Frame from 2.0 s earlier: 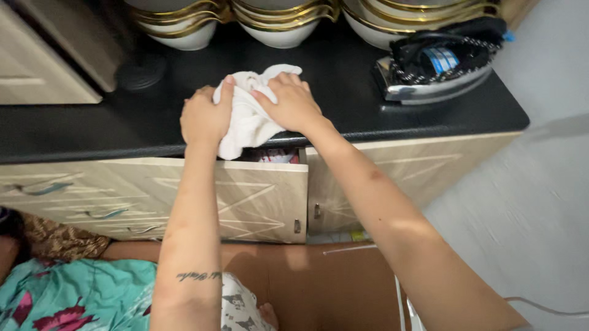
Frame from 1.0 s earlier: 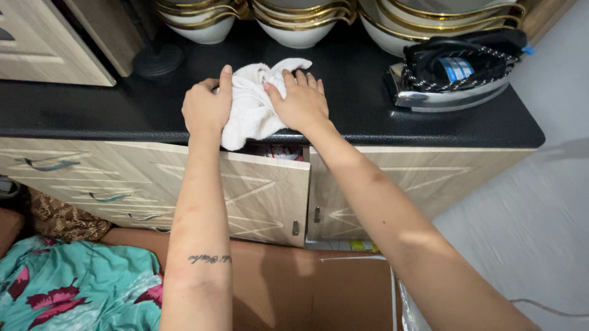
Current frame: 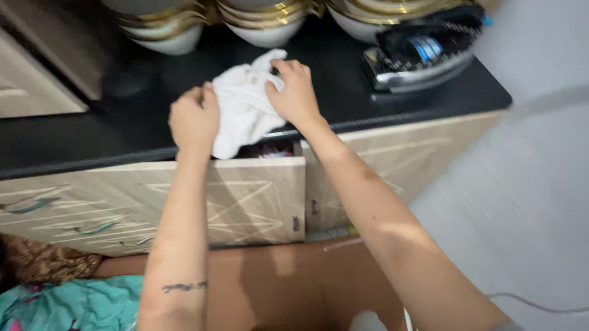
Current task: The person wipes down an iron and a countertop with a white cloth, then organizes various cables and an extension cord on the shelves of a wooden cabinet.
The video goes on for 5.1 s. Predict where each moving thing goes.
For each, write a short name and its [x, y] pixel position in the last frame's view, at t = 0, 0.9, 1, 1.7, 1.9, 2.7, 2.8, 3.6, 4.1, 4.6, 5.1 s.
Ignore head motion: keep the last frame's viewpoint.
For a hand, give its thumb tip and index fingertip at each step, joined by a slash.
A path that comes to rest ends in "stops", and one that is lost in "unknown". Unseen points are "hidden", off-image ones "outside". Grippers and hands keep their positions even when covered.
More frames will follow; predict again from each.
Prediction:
white cloth: [245, 105] [347, 118] [361, 117] [418, 129] [414, 129] [413, 133] [409, 134] [343, 141] [329, 140] [353, 120] [338, 123]
black and silver iron with wrapped cord: [426, 52] [426, 52] [426, 52] [426, 52] [527, 18] [492, 24] [484, 24] [304, 54] [279, 44] stops
left hand: [208, 85]/[207, 94] [341, 69]/[342, 79] [354, 65]/[354, 71] [421, 71]/[397, 34] [427, 79]/[402, 35] [417, 96]/[384, 50] [411, 97]/[379, 50] [300, 83]/[268, 55] [268, 71]/[252, 57] [248, 58]/[255, 60] [249, 58]/[254, 59]
right hand: [269, 84]/[271, 64] [356, 66]/[347, 63] [377, 71]/[367, 58] [432, 85]/[467, 74] [437, 85]/[466, 73] [430, 95]/[451, 69] [425, 94]/[445, 68] [318, 101]/[326, 75] [301, 98]/[300, 70] [358, 58]/[367, 46] [334, 69]/[339, 58]

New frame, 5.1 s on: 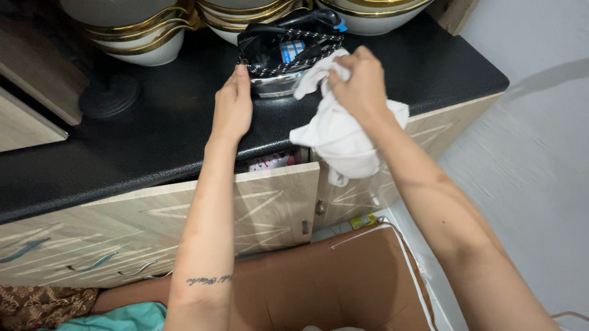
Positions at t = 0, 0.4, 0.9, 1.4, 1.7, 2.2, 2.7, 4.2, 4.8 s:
white cloth: [341, 129] [328, 135] [343, 133] [368, 121] [370, 120] [356, 135] [349, 127] [351, 163] [373, 149]
black and silver iron with wrapped cord: [291, 55] [294, 54] [291, 56] [295, 58] [302, 62] [300, 62] [300, 61] [321, 75] [340, 66]
left hand: [241, 66]/[244, 65] [236, 64]/[251, 79] [232, 65]/[243, 71] [242, 65]/[249, 84] [232, 61]/[240, 55] [244, 65]/[242, 59] [249, 73]/[258, 68] [301, 113]/[281, 88] [346, 118]/[330, 96]
right hand: [333, 72]/[337, 60] [267, 102]/[265, 90] [332, 81]/[325, 69] [363, 62]/[364, 51] [347, 71]/[361, 49] [325, 90]/[325, 75] [331, 70]/[331, 52] [348, 115]/[344, 102] [382, 90]/[386, 76]

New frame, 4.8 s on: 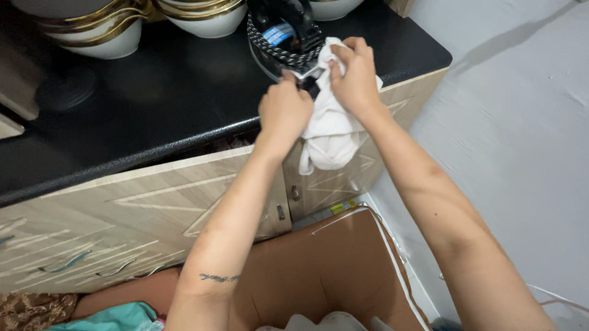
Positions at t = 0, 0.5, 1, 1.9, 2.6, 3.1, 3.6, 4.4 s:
white cloth: [329, 121] [349, 116] [350, 113] [358, 109] [357, 108] [340, 116] [305, 133] [350, 113]
black and silver iron with wrapped cord: [285, 39] [296, 31] [300, 27] [311, 26] [303, 33] [297, 35] stops
left hand: [299, 92]/[284, 72] [318, 95]/[317, 64] [259, 30]/[255, 26] [254, 7]/[253, 10] [229, 19]/[255, 45] [217, 32]/[251, 44] [214, 37]/[250, 46] [235, 40]/[253, 49]
right hand: [331, 64]/[333, 49] [346, 62]/[344, 54] [333, 55]/[347, 34] [350, 60]/[360, 34] [354, 53]/[357, 25] [327, 60]/[324, 49] [265, 91]/[252, 71] [350, 55]/[348, 47]

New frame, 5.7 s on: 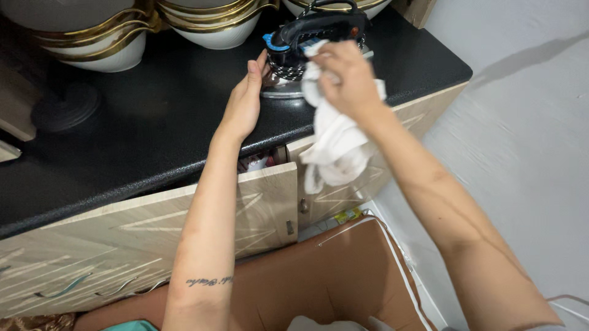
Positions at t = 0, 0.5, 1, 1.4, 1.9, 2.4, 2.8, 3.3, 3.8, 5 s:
white cloth: [336, 133] [361, 122] [342, 125] [323, 126] [334, 126] [333, 129] [335, 131] [363, 122] [367, 124] [319, 137]
black and silver iron with wrapped cord: [308, 55] [314, 54] [313, 53] [313, 53] [308, 51] [309, 52] [308, 52] [313, 52] [312, 52] [323, 54]
left hand: [251, 61]/[265, 52] [253, 60]/[267, 51] [284, 99]/[264, 50] [277, 98]/[265, 42] [276, 95]/[263, 42] [285, 92]/[266, 62] [281, 88]/[268, 64] stops
right hand: [325, 74]/[312, 60] [340, 45]/[342, 35] [308, 64]/[303, 58] [303, 48]/[308, 41] [315, 54]/[310, 50] [313, 56]/[308, 39] [325, 69]/[300, 50] [373, 56]/[354, 41] [358, 50]/[355, 29] [289, 72]/[268, 45]

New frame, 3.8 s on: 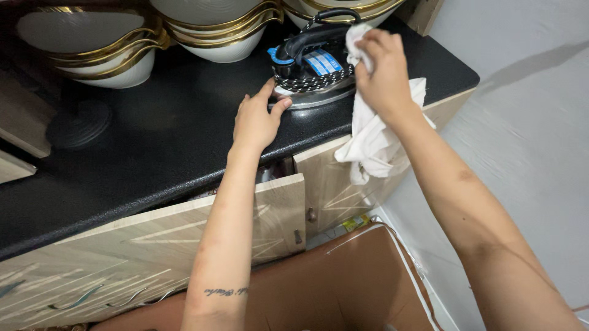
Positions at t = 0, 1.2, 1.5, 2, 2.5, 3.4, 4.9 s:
white cloth: [375, 133] [329, 148] [340, 136] [335, 145] [339, 146] [341, 175] [400, 151]
black and silver iron with wrapped cord: [318, 64] [330, 65] [318, 66] [322, 66] [326, 64] [331, 78] [334, 61]
left hand: [289, 100]/[276, 75] [288, 102]/[276, 78] [289, 102]/[276, 76] [290, 101]/[277, 77] [288, 102]/[276, 75] [301, 124]/[289, 104] [382, 115]/[360, 94]
right hand: [364, 61]/[361, 40] [297, 85]/[276, 61] [337, 57]/[314, 35] [316, 67]/[293, 50] [327, 75]/[304, 42] [313, 111]/[326, 80] [408, 55]/[414, 43]

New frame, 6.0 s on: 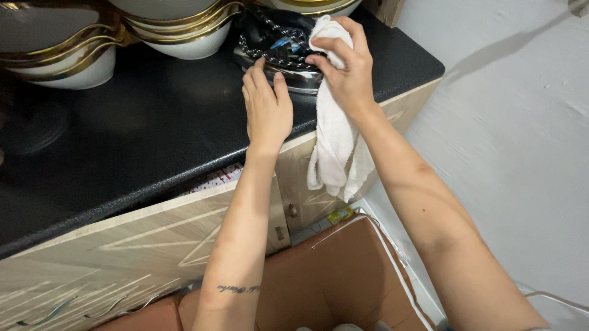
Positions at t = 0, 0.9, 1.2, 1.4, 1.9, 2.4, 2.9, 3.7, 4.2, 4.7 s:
white cloth: [337, 133] [341, 130] [336, 131] [332, 135] [334, 132] [342, 131] [345, 132] [339, 136] [330, 142] [318, 150]
black and silver iron with wrapped cord: [283, 51] [287, 50] [285, 50] [285, 49] [286, 49] [288, 54] [286, 67] [285, 60] stops
left hand: [279, 75]/[262, 57] [281, 75]/[262, 58] [279, 73]/[262, 57] [278, 73]/[261, 58] [270, 72]/[257, 58] [247, 73]/[237, 63] [243, 73]/[222, 65] [243, 72]/[235, 63] [278, 77]/[238, 46] [278, 77]/[241, 50]
right hand: [310, 60]/[315, 39] [311, 60]/[326, 22] [308, 57]/[331, 35] [311, 55]/[332, 42] [302, 63]/[337, 12] [312, 57]/[331, 28] [322, 64]/[328, 28] [339, 51]/[347, 32] [323, 53]/[327, 31] [310, 64]/[304, 26]

